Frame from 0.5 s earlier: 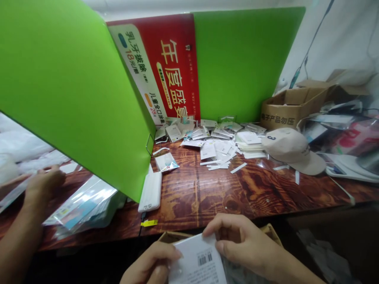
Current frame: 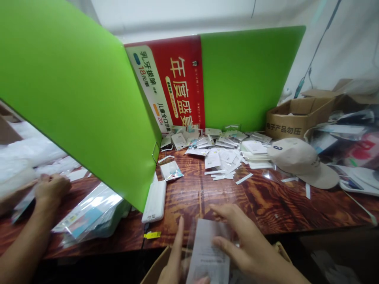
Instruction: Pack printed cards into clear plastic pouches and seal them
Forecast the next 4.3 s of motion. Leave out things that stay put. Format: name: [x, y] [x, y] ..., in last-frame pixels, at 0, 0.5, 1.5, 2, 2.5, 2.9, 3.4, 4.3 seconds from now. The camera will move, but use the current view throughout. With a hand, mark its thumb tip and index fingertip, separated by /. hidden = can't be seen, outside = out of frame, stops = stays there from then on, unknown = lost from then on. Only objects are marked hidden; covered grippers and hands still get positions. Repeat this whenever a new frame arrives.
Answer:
clear pouch with printed card: [210, 254] outside hidden hidden hidden hidden hidden hidden
clear pouch with printed card: hidden hidden [230, 170] [230, 207] [219, 256] [212, 248] [215, 268] outside
right hand: [218, 240]/[208, 210] [367, 254]/[321, 230] [247, 204]/[256, 179] [232, 226]/[221, 208] outside/[222, 265] outside/[194, 279] [228, 273]/[224, 275] [206, 251]/[199, 242]

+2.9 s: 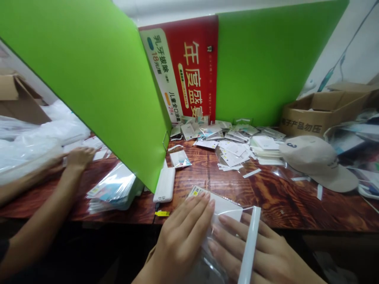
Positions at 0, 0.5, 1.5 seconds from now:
clear pouch with printed card: [219, 229] [221, 246] [219, 276]
left hand: [201, 229]/[217, 206] [233, 265]/[240, 243] unknown
right hand: [230, 276]/[203, 251] [234, 251]/[230, 252] [213, 231]/[206, 223]

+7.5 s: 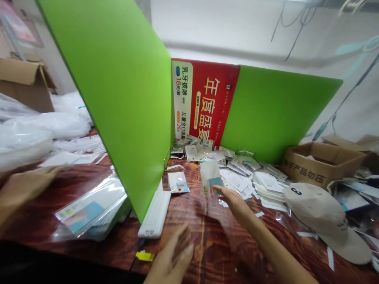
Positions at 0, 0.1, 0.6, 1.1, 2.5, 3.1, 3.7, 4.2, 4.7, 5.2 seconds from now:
clear pouch with blue and white card: [211, 178] [214, 192] [217, 236] [207, 218] [211, 160] hidden hidden hidden hidden hidden
clear pouch with blue and white card: hidden hidden hidden hidden hidden [205, 196] outside outside outside outside
left hand: [191, 240]/[191, 222] [196, 234]/[191, 216] [210, 236]/[207, 220] [199, 213]/[198, 205] [196, 217]/[197, 204] [209, 222]/[192, 191] outside/[218, 268] outside/[242, 280] [192, 266]/outside [188, 273]/outside
right hand: [220, 187]/[214, 188] [230, 203]/[218, 201] [237, 250]/[227, 225] [211, 209]/[215, 196] [222, 148]/[222, 149] [219, 202]/[213, 186] outside outside outside outside

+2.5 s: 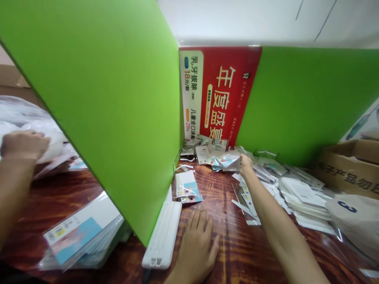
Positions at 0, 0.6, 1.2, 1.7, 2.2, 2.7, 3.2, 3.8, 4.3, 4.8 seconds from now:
clear pouch with blue and white card: hidden [231, 221] hidden outside hidden hidden hidden hidden hidden hidden
left hand: [213, 237]/[214, 218] [239, 261]/[211, 209] outside unknown
right hand: [240, 148]/[240, 149] [260, 239]/[245, 208] unknown

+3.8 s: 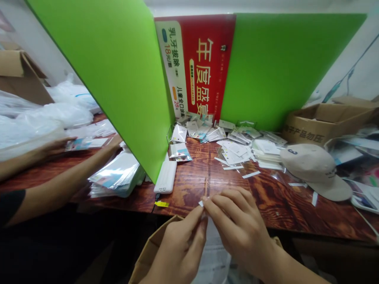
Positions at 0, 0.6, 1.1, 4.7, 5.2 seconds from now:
clear pouch with blue and white card: [213, 251] [193, 230] [186, 239] hidden hidden
white adhesive backing strip: [202, 204] [258, 192] hidden hidden hidden
left hand: [209, 221]/[219, 210] [173, 208]/[176, 199] [178, 209]/[180, 202] unknown
right hand: [216, 212]/[204, 202] [263, 185]/[257, 191] [215, 243]/[213, 241] unknown

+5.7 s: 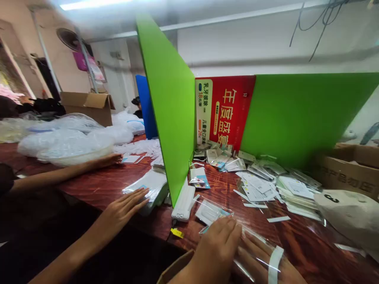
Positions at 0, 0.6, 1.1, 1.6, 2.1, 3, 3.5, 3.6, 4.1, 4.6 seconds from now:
clear pouch with printed card: [246, 248] [265, 267] outside outside [210, 280] outside outside outside hidden hidden
white adhesive backing strip: [275, 264] [308, 274] [280, 252] [256, 234] hidden hidden hidden hidden hidden hidden
left hand: [240, 246]/[245, 229] [252, 262]/[262, 243] [236, 241]/[235, 226] [216, 264]/[219, 244] [206, 247]/[194, 237] unknown
right hand: [253, 271]/[233, 249] [272, 275]/[252, 265] [238, 231]/[230, 221] [271, 223]/[264, 228] outside outside outside outside/[258, 273] outside outside

